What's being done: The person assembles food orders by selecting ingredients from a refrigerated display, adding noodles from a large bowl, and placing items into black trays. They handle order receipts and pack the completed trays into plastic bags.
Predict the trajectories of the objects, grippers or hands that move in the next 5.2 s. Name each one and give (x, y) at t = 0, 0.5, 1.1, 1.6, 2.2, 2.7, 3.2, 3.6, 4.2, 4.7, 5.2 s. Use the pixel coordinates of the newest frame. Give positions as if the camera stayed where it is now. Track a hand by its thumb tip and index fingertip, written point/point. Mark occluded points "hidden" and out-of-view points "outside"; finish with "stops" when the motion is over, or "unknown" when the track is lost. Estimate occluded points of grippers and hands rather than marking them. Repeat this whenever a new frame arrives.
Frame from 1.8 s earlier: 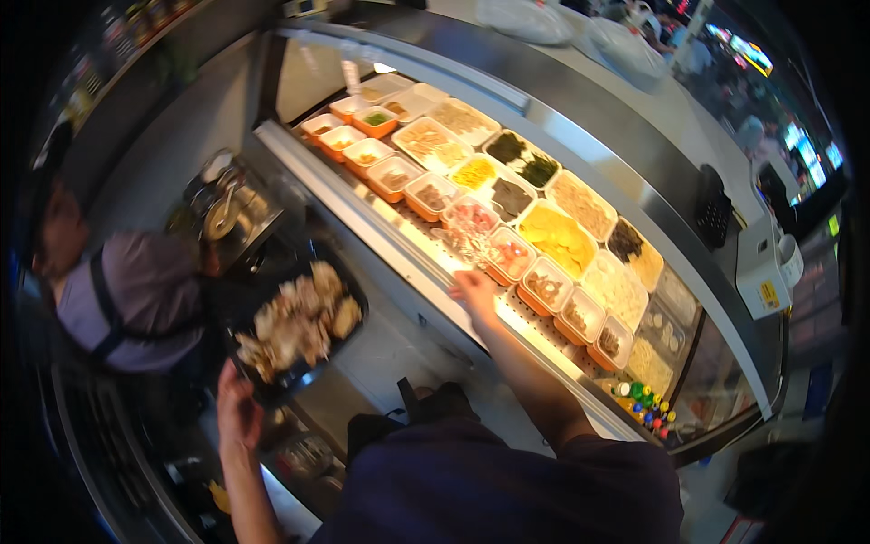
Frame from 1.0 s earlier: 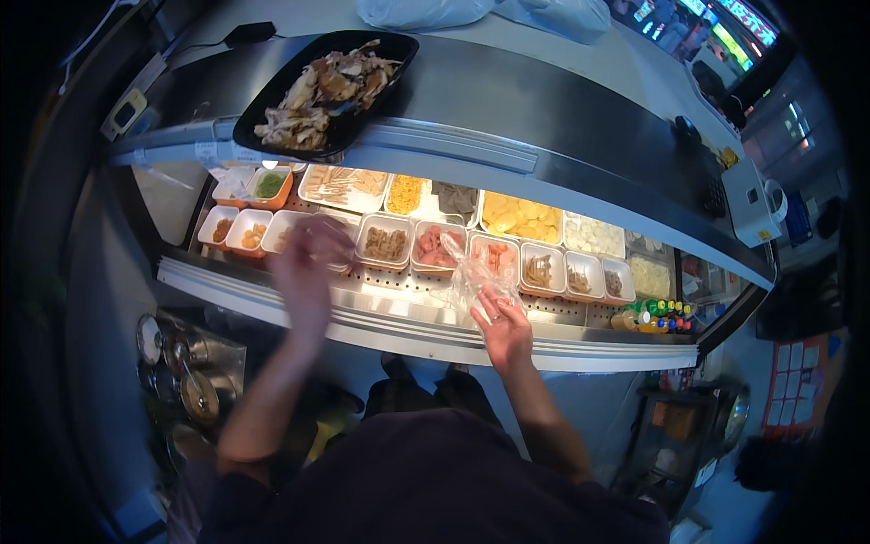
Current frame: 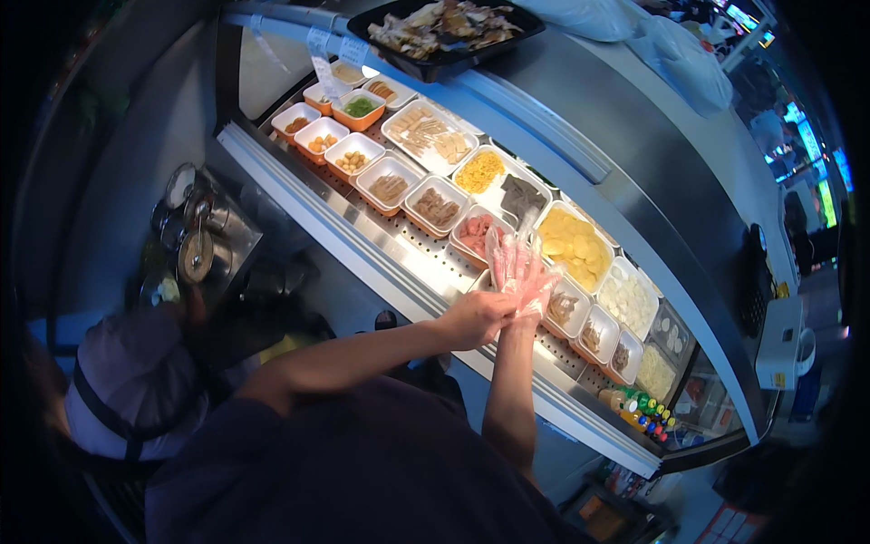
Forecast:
plastic-wrapped white tray of tofu cubes: (456, 106) (456, 106) (456, 106) (456, 106) (458, 152) (416, 219) (426, 250) (432, 261) (385, 233) (389, 216) (396, 217)
left hand: (509, 321)/(505, 318) (451, 266)/(456, 239) (372, 208)/(374, 198) (362, 209)/(360, 198) (371, 151)/(376, 158) (341, 201)/(347, 183) (333, 248)/(345, 243) (332, 255)/(349, 251) (282, 237)/(303, 234) (278, 215)/(304, 215) (285, 206)/(311, 209)
right hand: (560, 271)/(538, 242) (479, 256)/(487, 238) (468, 219)/(476, 217) (496, 115)/(499, 120) (526, 202)/(528, 202) (462, 294)/(463, 284) (478, 336)/(472, 340) (495, 264)/(503, 249) (425, 270)/(421, 253) (403, 225)/(395, 202) (474, 3)/outside

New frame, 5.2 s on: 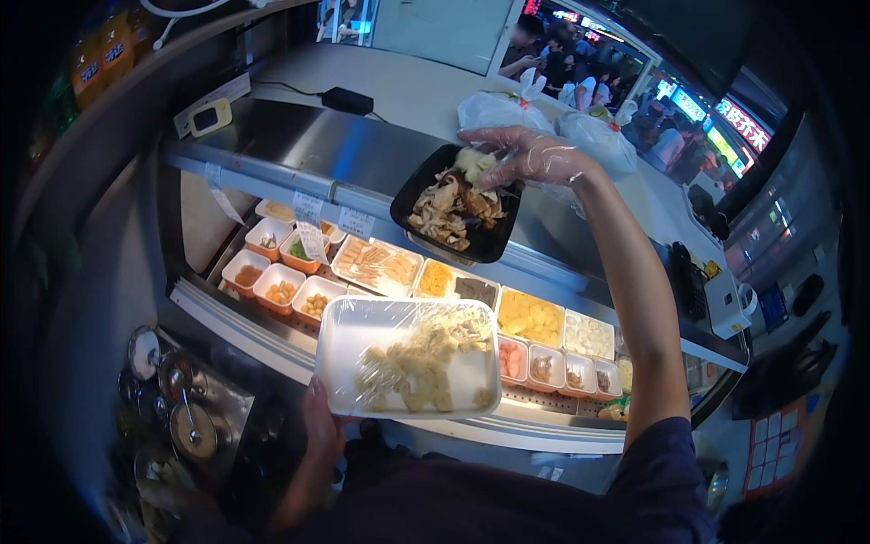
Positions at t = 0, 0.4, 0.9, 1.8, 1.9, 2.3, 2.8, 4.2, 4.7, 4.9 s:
plastic-wrapped white tray of tofu cubes: (408, 356) (391, 352) (393, 341) (414, 358) (426, 356) (398, 310) (366, 216) hidden hidden hidden
clear plastic container lid: hidden hidden hidden hidden hidden hidden hidden (359, 322) (329, 338) (332, 335)
left hand: (313, 378)/(331, 371) (297, 375)/(312, 367) (301, 369)/(313, 362) (327, 374)/(338, 369) (329, 369)/(341, 364) (337, 322)/(349, 318) (346, 347)/(343, 337) (354, 348)/(350, 343) (327, 369)/(321, 364) (329, 366)/(323, 362)
right hand: (481, 177)/(469, 155) (497, 136)/(491, 130) (514, 179)/(509, 183) (501, 405)/(500, 402) (500, 409)/(496, 407) (473, 336)/(476, 338) (435, 225)/(431, 235) (416, 339)/(415, 323) (407, 319)/(402, 320) (415, 305)/(405, 314)

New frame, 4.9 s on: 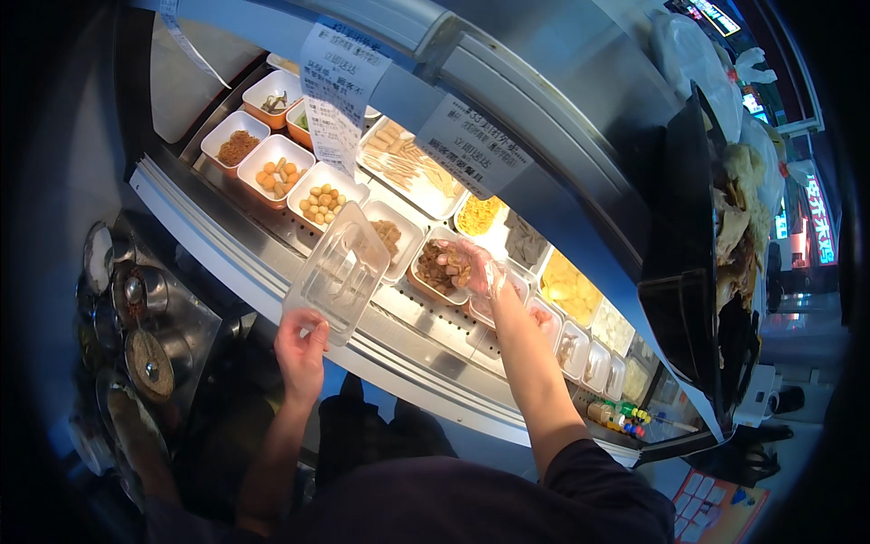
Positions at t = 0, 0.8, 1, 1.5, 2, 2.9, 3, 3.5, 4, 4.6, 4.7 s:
right hand: (459, 237)/(441, 242) (468, 243)/(448, 250) (461, 255)/(452, 252) (443, 269)/(446, 259) (442, 255)/(441, 250) (429, 256)/(433, 244) (434, 256)/(437, 246) (452, 271)/(458, 262) (446, 258)/(449, 255) (439, 268)/(445, 263) (440, 268)/(446, 264)

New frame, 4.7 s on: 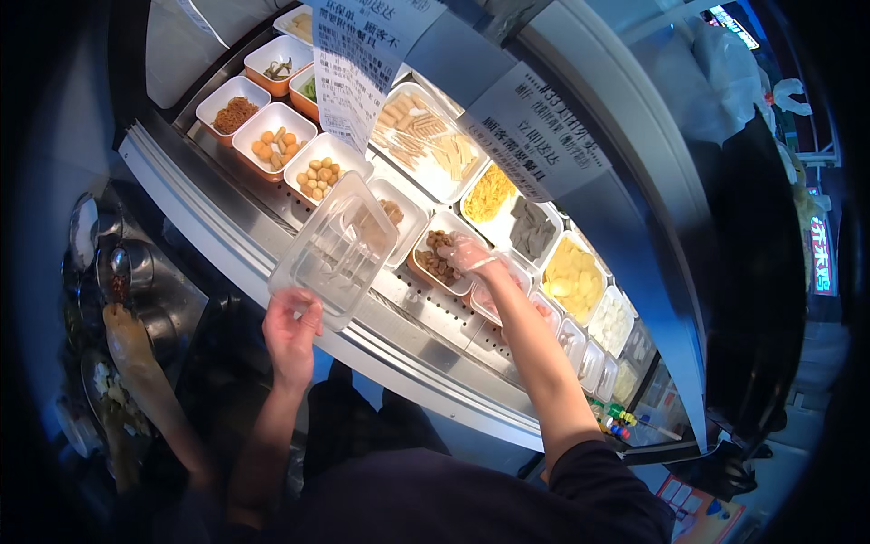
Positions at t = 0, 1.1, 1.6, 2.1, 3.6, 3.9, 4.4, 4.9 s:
black food tray: (756, 279) (756, 279) (756, 279) (756, 279) (756, 279) (756, 279) (774, 274) (666, 488)
clear plastic container lid: (334, 252) (460, 261) (467, 277) (461, 263) (447, 252) (456, 261) (614, 448) hidden
left hand: (319, 307)/(310, 298) (446, 286)/(456, 280) (436, 308)/(450, 300) (449, 297)/(455, 293) (436, 279)/(438, 275) (447, 292)/(458, 280) (750, 334)/(726, 198) (649, 518)/(668, 475)
right hand: (441, 255)/(448, 251) (617, 468)/(583, 445) (813, 335)/(815, 261) unknown

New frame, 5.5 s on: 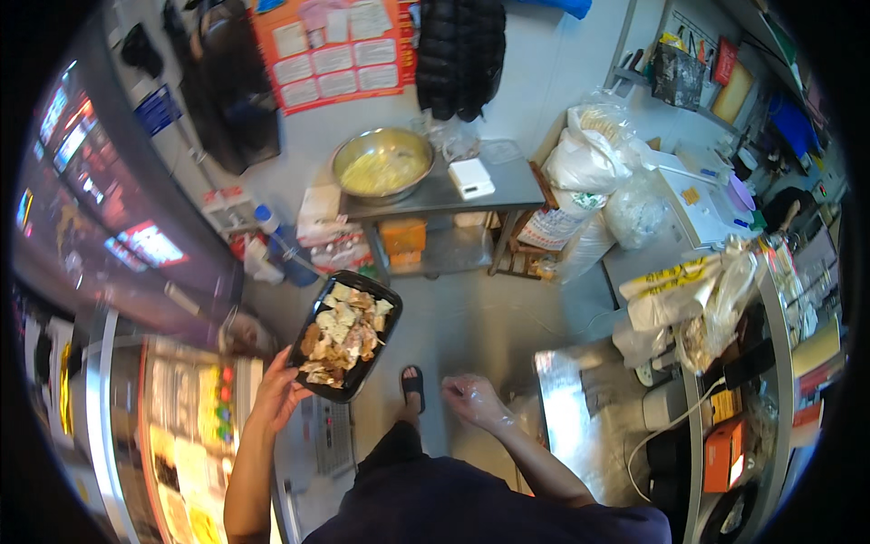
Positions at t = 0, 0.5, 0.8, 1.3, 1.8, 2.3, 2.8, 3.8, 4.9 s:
black food tray: (345, 335) (466, 175) (463, 178) (470, 161) stops
clear plastic bag: (390, 169) (390, 169) (390, 169) (390, 169) (390, 169) (385, 173) (376, 125) (391, 197) (421, 35)
handful of yellow noodles: hidden hidden hidden hidden hidden hidden hidden (389, 201) (419, 40)
left hand: (296, 369)/(297, 343) (438, 164)/(442, 162) (440, 163)/(442, 164) (487, 201)/(480, 186) (494, 207)/(486, 193) (422, 218)/(420, 224) (365, 204)/(353, 205) (379, 220)/(371, 222) (389, 223)/(379, 227)
right hand: (449, 389)/(449, 383) (520, 234)/(522, 234) (532, 195)/(533, 196) (526, 184)/(525, 184) (491, 166)/(490, 166) (384, 182)/(368, 170) (377, 121)/(366, 116) (387, 200)/(377, 188) (424, 29)/(411, 22)

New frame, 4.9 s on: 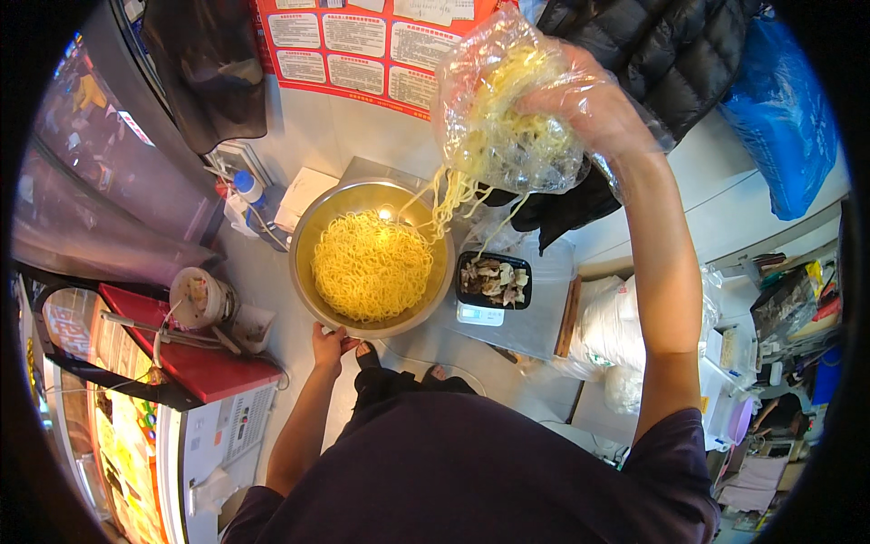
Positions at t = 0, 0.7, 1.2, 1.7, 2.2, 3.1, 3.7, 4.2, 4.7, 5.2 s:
clear plastic bag: (506, 112) (389, 129) (469, 70) (646, 131) (642, 193) (503, 262) (490, 271) (490, 273) (510, 265) (552, 281)
handful of yellow noodles: (492, 125) (369, 130) (415, 80) (584, 134) (598, 186) (482, 270) (486, 278) (481, 279) (489, 274) (489, 274)
left hand: (344, 327)/(333, 320) (346, 329)/(337, 322) (345, 328)/(339, 321) (342, 327)/(337, 321) (341, 327)/(336, 321) (340, 328)/(337, 325) (463, 305)/(457, 294) (459, 309)/(455, 299) (462, 310)/(457, 302) (395, 356)/(396, 352)
right hand: (517, 104)/(500, 62) (385, 120)/(371, 72) (457, 15)/outside (646, 78)/(648, 25) (640, 187)/(632, 139) (514, 288)/(502, 275) (480, 282)/(471, 274) (484, 278)/(477, 270) (521, 274)/(512, 260) (574, 291)/(567, 269)

